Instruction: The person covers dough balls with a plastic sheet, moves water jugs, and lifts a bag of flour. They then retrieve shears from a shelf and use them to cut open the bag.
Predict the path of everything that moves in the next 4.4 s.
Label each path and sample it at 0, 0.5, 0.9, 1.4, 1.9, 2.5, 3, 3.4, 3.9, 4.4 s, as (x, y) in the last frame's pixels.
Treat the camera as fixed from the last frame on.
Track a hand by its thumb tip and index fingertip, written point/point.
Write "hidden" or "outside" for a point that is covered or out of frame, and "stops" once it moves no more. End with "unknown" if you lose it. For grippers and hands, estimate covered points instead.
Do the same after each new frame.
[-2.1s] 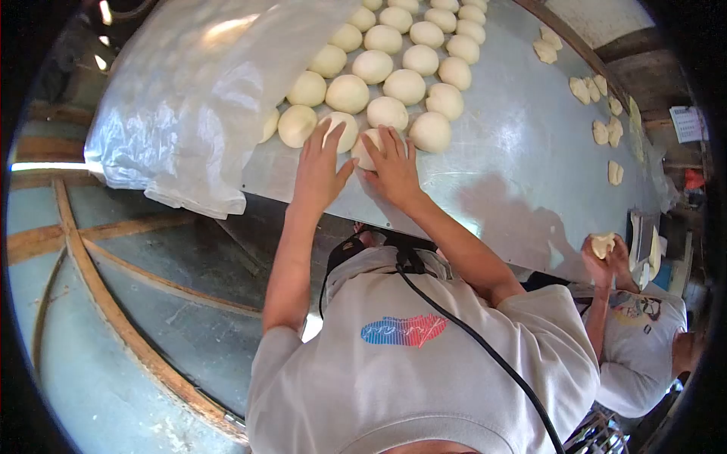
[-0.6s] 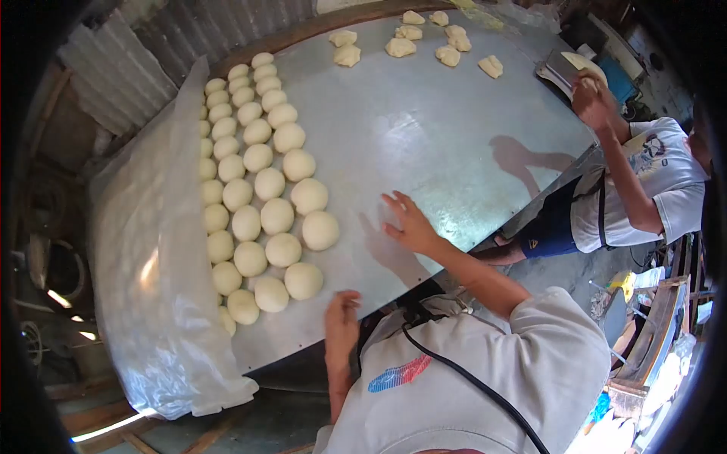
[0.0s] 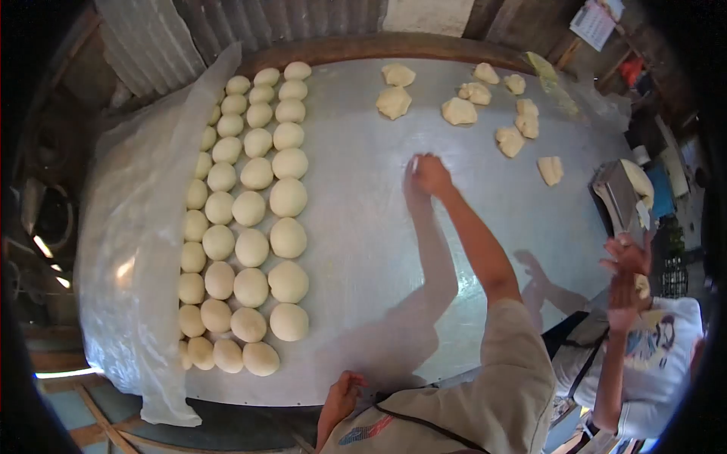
dough piece: (393, 102) (392, 102) (368, 335) (354, 369) (391, 386) (349, 384) (366, 367) (327, 377) (354, 364) (325, 380)
left hand: (354, 387)/(360, 377) (359, 391)/(359, 375) (353, 342)/(352, 320) (358, 370)/(366, 361) (306, 356)/(293, 332) (326, 354)/(352, 355) (307, 349)/(317, 331) (307, 348)/(315, 342) (288, 352)/(309, 336) (297, 360)/(320, 360)
right hand: (417, 175)/(415, 154) (403, 110)/(403, 101) (387, 331)/(384, 317) (363, 375)/(379, 348) (415, 377)/(405, 358) (357, 398)/(380, 378) (352, 362)/(369, 361) (353, 365)/(343, 339) (360, 346)/(361, 342) (346, 371)/(360, 349)

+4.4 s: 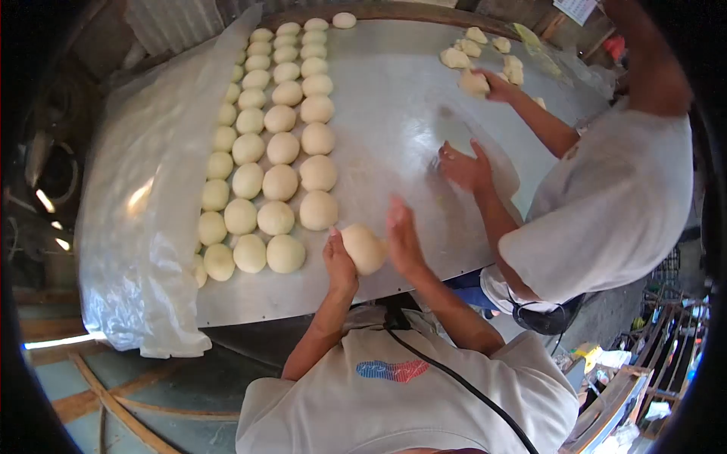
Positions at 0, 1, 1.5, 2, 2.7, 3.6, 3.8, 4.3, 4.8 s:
translucent plastic sheet: (145, 199) (145, 199) (145, 199) (145, 199) (145, 199) (145, 199) (145, 199) (145, 199) (136, 235)
dough piece: (361, 249) (420, 253) (386, 264) (400, 289) (393, 267) (337, 247) (320, 253) (326, 248) (327, 250)
left hand: (334, 226)/(356, 229) (357, 231)/(384, 237) (372, 233)/(378, 235) (421, 313)/(423, 254) (379, 246)/(394, 244) (269, 267)/(262, 237) (267, 271)/(253, 256) (244, 309)/(229, 297) (158, 334)/(164, 332)
right hand: (390, 214)/(401, 193) (431, 229)/(423, 245) (419, 243)/(406, 235) (414, 284)/(422, 279) (412, 250)/(402, 213) (332, 259)/(333, 222) (335, 269)/(312, 247) (343, 262)/(322, 237) (414, 300)/(419, 275)

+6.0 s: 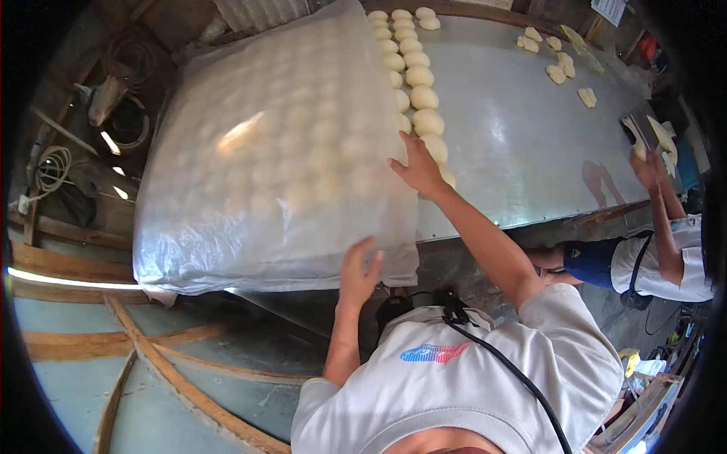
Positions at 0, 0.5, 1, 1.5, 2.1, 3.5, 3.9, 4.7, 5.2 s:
translucent plastic sheet: (278, 159) (287, 155) (279, 151) (286, 143) (300, 125) (306, 147) (285, 175) (291, 163) (303, 153)
left hand: (382, 255)/(372, 238) (261, 263)/(263, 270) (251, 261)/(253, 265) (264, 253)/(266, 255) (290, 217)/(297, 224) (432, 205)/(416, 203) (234, 292)/(238, 301) (223, 228)/(229, 235) (321, 182)/(337, 146)
right hand: (392, 156)/(403, 129) (401, 111)/(402, 96) (390, 100)/(397, 85) (377, 98)/(374, 87) (416, 77)/(417, 69) (435, 71)/(435, 58) (377, 120)/(381, 97) (372, 176)/(370, 144) (557, 132)/(577, 141)

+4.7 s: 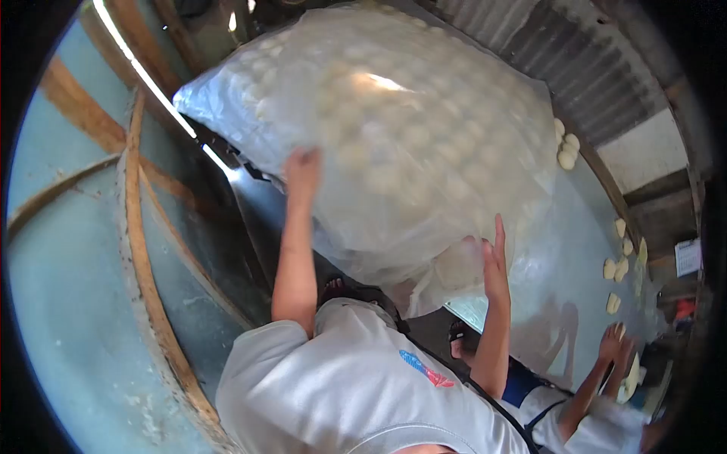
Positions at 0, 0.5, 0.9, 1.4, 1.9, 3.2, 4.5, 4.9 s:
translucent plastic sheet: (409, 153) (422, 152) (426, 175) (423, 176) (435, 188) (451, 211) (468, 227) (488, 230)
left hand: (319, 147)/(315, 156) (498, 235)/(516, 217) (237, 72)/(226, 66) (248, 81)/(240, 75) (261, 92)/(252, 84) (368, 171)/(354, 150) (437, 142)/(438, 142) (541, 145)/(534, 121)
right hand: (481, 240)/(495, 215) (586, 315)/(591, 332) (554, 311)/(555, 323) (557, 313)/(564, 320) (559, 310)/(566, 311) (560, 323)/(563, 319) (435, 252)/(448, 233) (462, 271)/(475, 257)

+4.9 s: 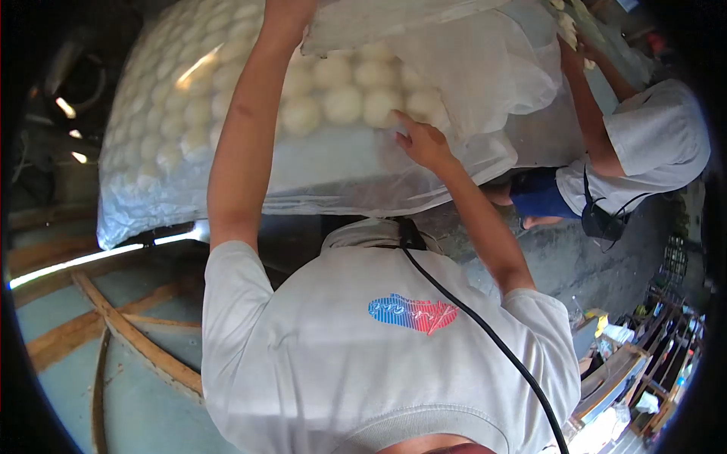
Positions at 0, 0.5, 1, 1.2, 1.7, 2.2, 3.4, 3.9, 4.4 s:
translucent plastic sheet: (352, 79) (389, 62) (385, 51) (341, 73) (308, 59) (279, 70) (582, 162) hidden hidden
left hand: outside outside (164, 63)/(154, 69) (133, 114)/(128, 118) (137, 131)/(138, 136) (103, 129)/(91, 141) (572, 247)/(574, 220) (608, 281)/(610, 270) (592, 326)/(592, 322)
right hand: (398, 133)/(399, 110) (433, 132)/(446, 110) (430, 141)/(441, 119) (480, 156)/(466, 141) (468, 113)/(479, 104) (332, 114)/(345, 96) (521, 284)/(523, 274) (482, 336)/(476, 337) (484, 329)/(479, 328)

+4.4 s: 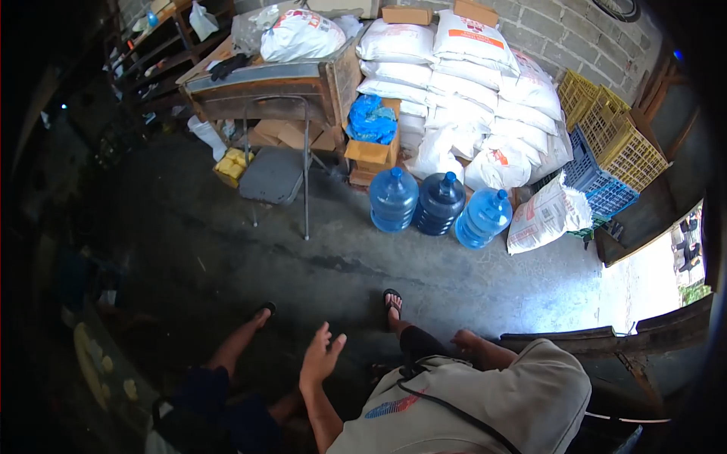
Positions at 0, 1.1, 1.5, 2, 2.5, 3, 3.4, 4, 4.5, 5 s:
brown cardboard box: (475, 12) (475, 12) (475, 12) (475, 12) (475, 12) (475, 12) (473, 11) (486, 21) (453, 10) outside
left hand: (342, 336)/(325, 322) (298, 101)/(297, 101) (318, 51)/(318, 50) (338, 56)/(336, 48) (336, 54)/(334, 51) stops
right hand: (453, 343)/(455, 343) (398, 115)/(399, 124) (405, 71)/(404, 82) (414, 28)/(420, 40) (427, 6)/(436, 17) (429, 8)/(441, 15) (452, 3)/outside (466, 9)/(481, 16) (436, 6)/(453, 19) outside/(441, 2)

